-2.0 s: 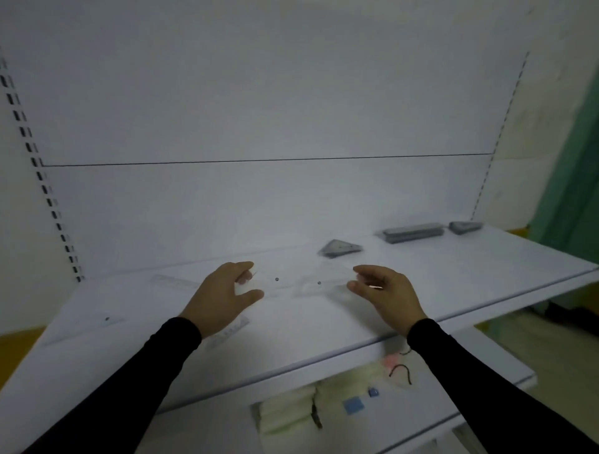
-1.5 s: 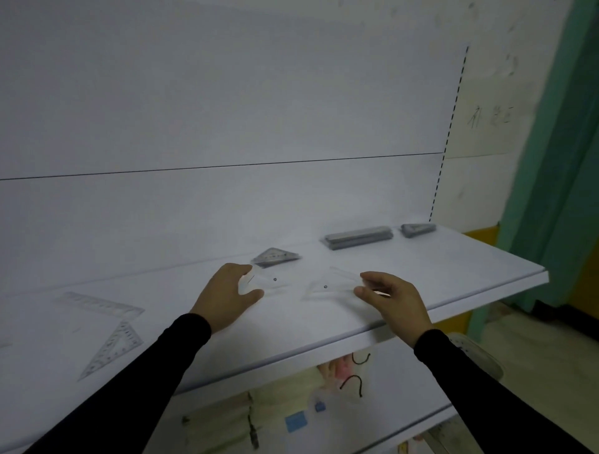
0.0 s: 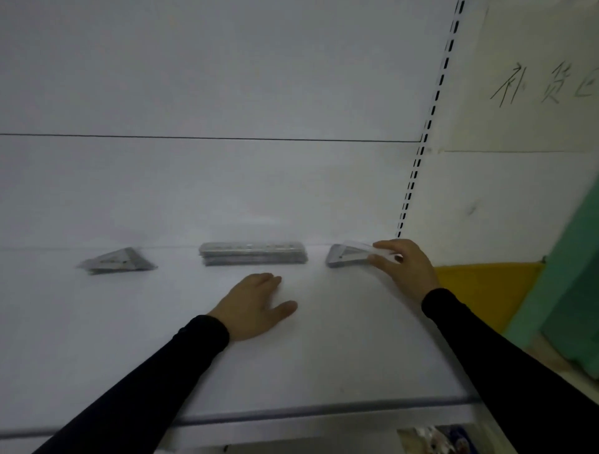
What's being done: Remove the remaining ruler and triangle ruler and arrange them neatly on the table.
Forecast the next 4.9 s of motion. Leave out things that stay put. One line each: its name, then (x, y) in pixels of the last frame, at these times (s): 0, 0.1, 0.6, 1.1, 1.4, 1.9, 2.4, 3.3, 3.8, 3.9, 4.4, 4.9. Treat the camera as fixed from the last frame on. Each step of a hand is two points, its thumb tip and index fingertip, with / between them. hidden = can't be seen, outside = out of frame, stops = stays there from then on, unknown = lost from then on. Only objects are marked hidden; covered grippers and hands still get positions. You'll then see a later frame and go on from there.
left hand: (301, 304)/(279, 276) (305, 309)/(282, 276) (304, 307)/(282, 273) (293, 300)/(277, 270) (209, 290)/(191, 257) outside outside outside outside outside outside outside
right hand: (370, 256)/(372, 247) (369, 255)/(371, 246) (362, 256)/(365, 246) (351, 272)/(356, 244) (294, 287)/(297, 252) (50, 354)/(75, 291) outside outside outside outside outside outside

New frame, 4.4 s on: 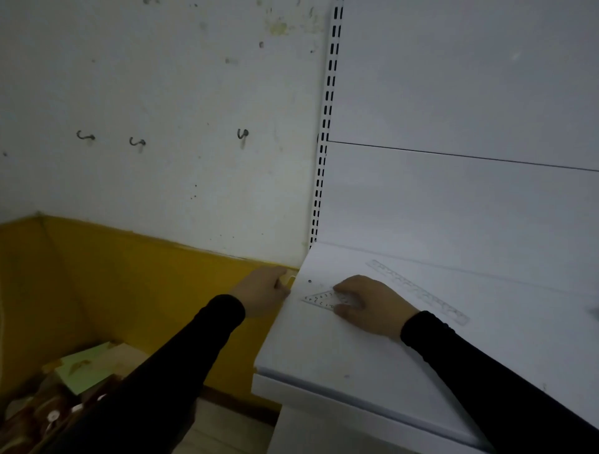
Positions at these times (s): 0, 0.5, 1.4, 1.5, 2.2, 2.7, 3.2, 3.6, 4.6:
clear plastic triangle ruler: (299, 279) (272, 282) (238, 282) (246, 280) (401, 292) (596, 368) outside outside hidden
triangle ruler with black markings: (326, 300) (308, 295) (289, 279) (306, 275) (477, 323) outside outside outside outside
left hand: (289, 285)/(289, 281) (276, 288)/(263, 266) (239, 288)/(222, 264) (246, 285)/(231, 260) (396, 300)/(387, 267) outside/(569, 330) outside outside outside/(565, 313)
right hand: (335, 304)/(335, 283) (313, 299)/(313, 282) (296, 284)/(290, 264) (304, 285)/(303, 261) (470, 337)/(495, 309) outside outside outside outside

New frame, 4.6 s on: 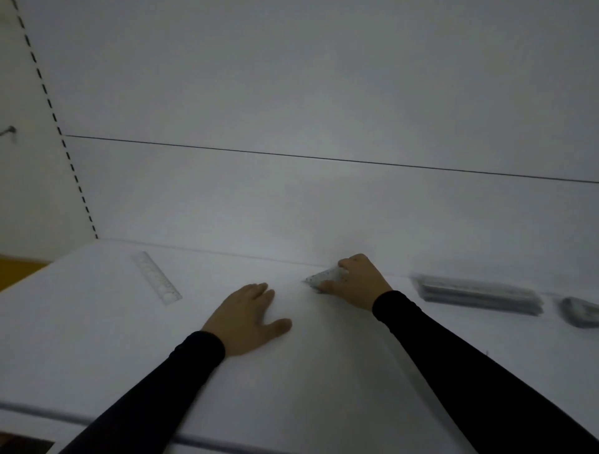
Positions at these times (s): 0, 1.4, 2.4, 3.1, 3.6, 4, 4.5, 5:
clear straight ruler: (156, 277) (104, 275) (112, 263) (309, 295) (458, 321) (489, 283) (488, 285) (490, 289)
left hand: (289, 322)/(272, 282) (23, 291)/(30, 263) (64, 275)/(84, 243) (281, 314)/(287, 286) (449, 337)/(437, 312) (485, 295)/(460, 289) (487, 287)/(473, 278) (482, 292)/(476, 282)
right hand: (316, 284)/(343, 282) (127, 286)/(127, 300) (134, 273)/(169, 255) (400, 386)/(446, 339) outside outside outside outside

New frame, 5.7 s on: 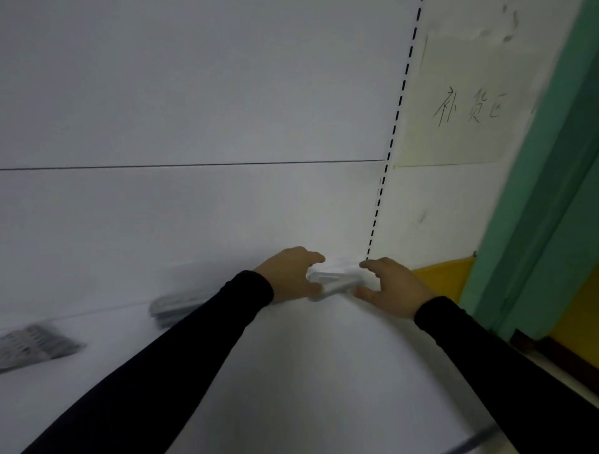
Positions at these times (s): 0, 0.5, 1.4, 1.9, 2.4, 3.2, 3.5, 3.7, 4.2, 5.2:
stack of narrow triangle rulers: (334, 283) (336, 282) (335, 281) (330, 281) (331, 281) (333, 280) (335, 280) (336, 280) (344, 279) (352, 278)
left hand: (323, 284)/(324, 254) (338, 295)/(328, 278) (339, 294)/(333, 267) (318, 293)/(311, 269) (323, 297)/(315, 284) (326, 296)/(321, 291) (326, 297)/(321, 290) (326, 298)/(321, 291) (318, 296)/(318, 294) (298, 271)/(284, 261)
right hand: (353, 291)/(359, 270) (350, 290)/(342, 273) (350, 287)/(352, 281) (352, 286)/(352, 279) (347, 289)/(345, 274) (342, 290)/(343, 277) (342, 289)/(343, 277) (345, 290)/(343, 275) (362, 281)/(375, 280) (341, 268)/(330, 253)

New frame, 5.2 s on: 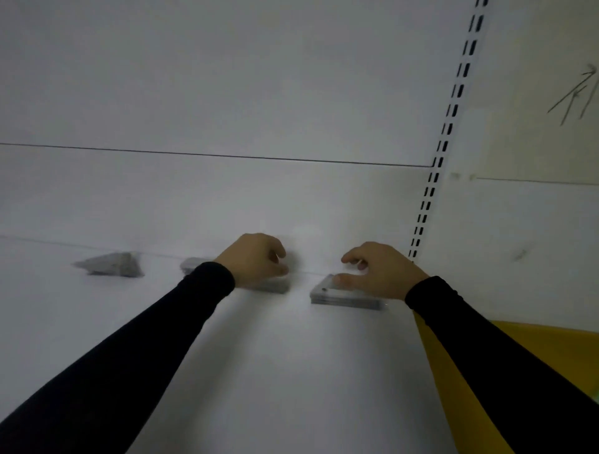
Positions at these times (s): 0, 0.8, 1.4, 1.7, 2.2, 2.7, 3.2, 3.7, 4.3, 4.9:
stack of straight rulers: (245, 280) (212, 273) (218, 271) (221, 272) (220, 274) (222, 274) (224, 275) stops
left hand: (288, 267)/(284, 255) (201, 280)/(220, 263) (200, 279)/(220, 263) (197, 279)/(215, 266) (190, 284)/(207, 269) (206, 277)/(212, 266) (196, 285)/(211, 268) (196, 285)/(212, 268) (211, 280)/(209, 270) (194, 248)/(193, 246)
right hand: (333, 277)/(339, 260) (257, 289)/(270, 275) (258, 287)/(268, 269) (269, 288)/(269, 269) (262, 290)/(269, 271) (262, 288)/(273, 270) (261, 288)/(270, 267) (263, 291)/(273, 272) (256, 287)/(268, 269) (244, 263)/(264, 251)

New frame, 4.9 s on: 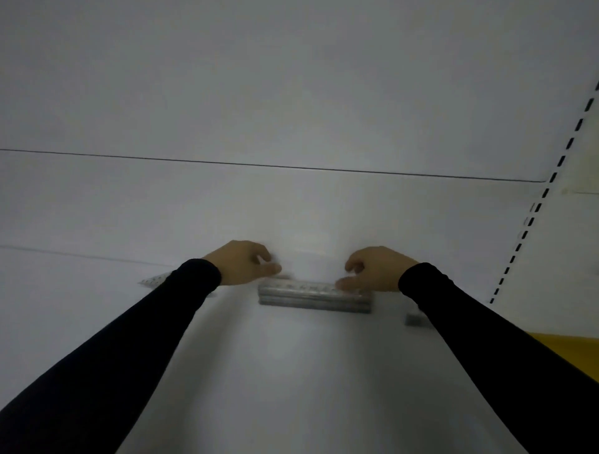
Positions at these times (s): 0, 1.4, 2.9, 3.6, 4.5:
stack of wide triangle rulers: (157, 281) (125, 278) (137, 277) stops
left hand: (281, 267)/(271, 263) (160, 291)/(175, 262) (159, 292)/(178, 260) (160, 290)/(177, 261) (167, 292)/(162, 286)
right hand: (336, 282)/(346, 268) (190, 291)/(201, 275) (199, 294)/(214, 287) (200, 293)/(216, 290) (189, 290)/(208, 285)

